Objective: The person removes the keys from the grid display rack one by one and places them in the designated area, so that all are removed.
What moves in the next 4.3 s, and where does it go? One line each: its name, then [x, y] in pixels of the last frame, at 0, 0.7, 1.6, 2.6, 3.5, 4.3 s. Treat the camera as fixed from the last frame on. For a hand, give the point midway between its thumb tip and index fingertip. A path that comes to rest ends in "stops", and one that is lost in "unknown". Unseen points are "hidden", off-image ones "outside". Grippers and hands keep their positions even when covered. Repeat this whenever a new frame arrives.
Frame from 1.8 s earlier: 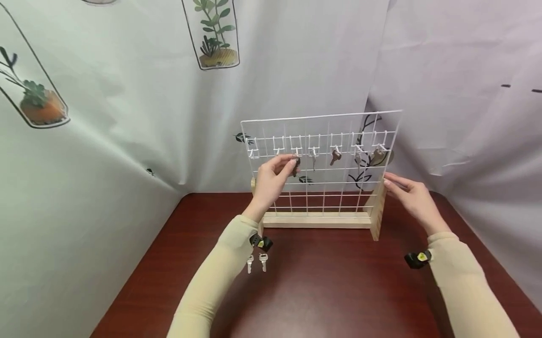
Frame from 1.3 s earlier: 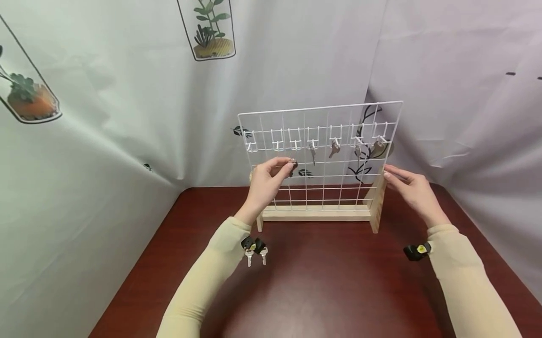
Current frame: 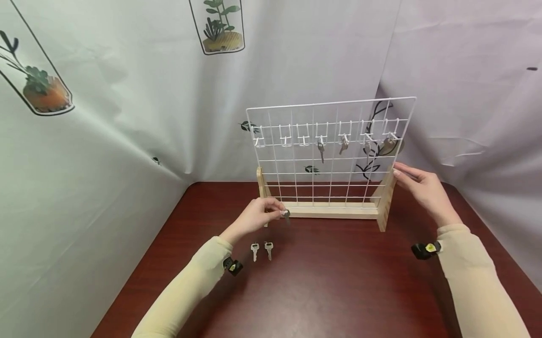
silver key with ring: [286, 217] [288, 242] [284, 246] [287, 249] stops
left hand: [280, 215] [281, 238] [278, 244] [281, 243] [282, 243] [291, 210]

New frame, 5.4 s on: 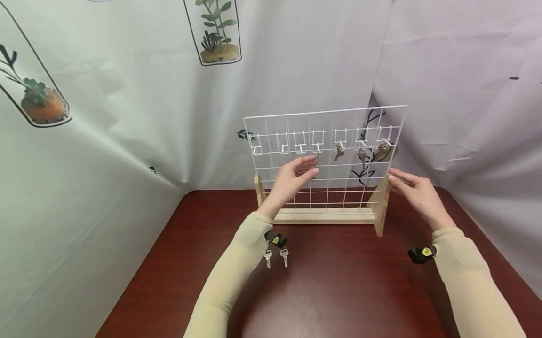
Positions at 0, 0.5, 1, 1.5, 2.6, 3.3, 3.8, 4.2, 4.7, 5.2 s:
silver key with ring: [318, 157] [321, 159] [321, 158] [320, 159] [318, 171] [305, 188] [298, 203] [295, 216] [293, 225] [298, 238]
left hand: [315, 163] [319, 157] [318, 156] [318, 157] [315, 169] [302, 184] [294, 203] [293, 216] [290, 225] [293, 237]

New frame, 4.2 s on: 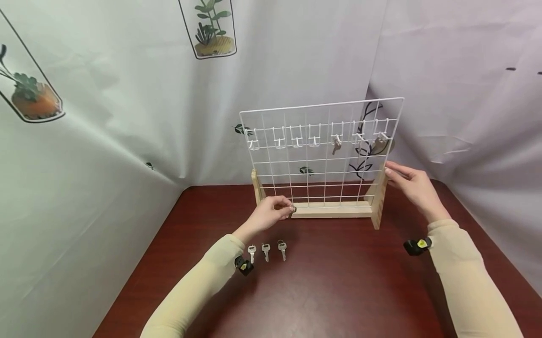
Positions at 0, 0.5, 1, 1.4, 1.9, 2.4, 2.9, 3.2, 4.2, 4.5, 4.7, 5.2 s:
silver key with ring: [292, 210] [290, 220] [295, 233] [297, 236] [298, 243] [299, 246] stops
left hand: [290, 211] [287, 220] [290, 232] [292, 235] [294, 241] [294, 245] [291, 244] [290, 245] [281, 248] [281, 247] [281, 238] [290, 241]

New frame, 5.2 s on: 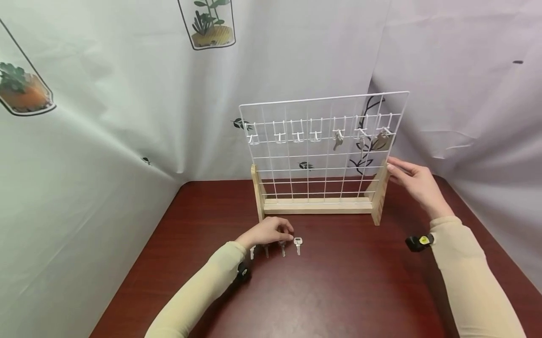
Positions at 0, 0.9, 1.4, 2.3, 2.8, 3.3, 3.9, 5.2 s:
silver key with ring: [338, 141] [338, 141] [338, 141] [338, 141] [338, 141] [338, 141] [340, 146] [344, 154]
left hand: [289, 238] [294, 246] [296, 236] [323, 175] [334, 158] [335, 151] [344, 148] [342, 145]

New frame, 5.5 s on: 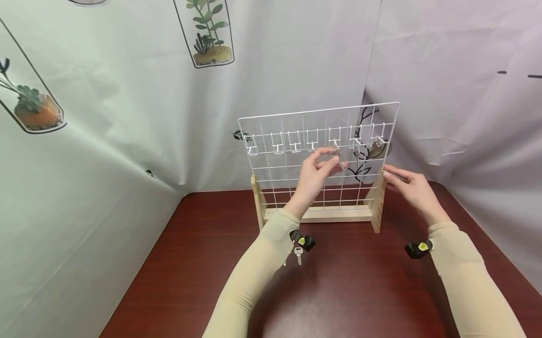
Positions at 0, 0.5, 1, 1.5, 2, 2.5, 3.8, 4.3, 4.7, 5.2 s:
silver key with ring: [340, 162] [340, 164] [334, 176] [324, 193] [319, 200] [317, 207] [314, 229] [315, 241] [316, 246] [315, 248]
left hand: [338, 154] [338, 157] [334, 171] [326, 188] [319, 199] [315, 206] [311, 229] [312, 239] [312, 243] [313, 245]

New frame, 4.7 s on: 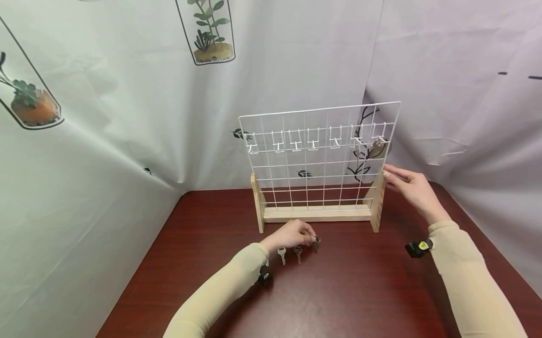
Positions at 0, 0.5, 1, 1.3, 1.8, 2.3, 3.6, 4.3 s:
left hand: [312, 242] [313, 244] [312, 248] [312, 248] [312, 249] [310, 249] [317, 218] [339, 183]

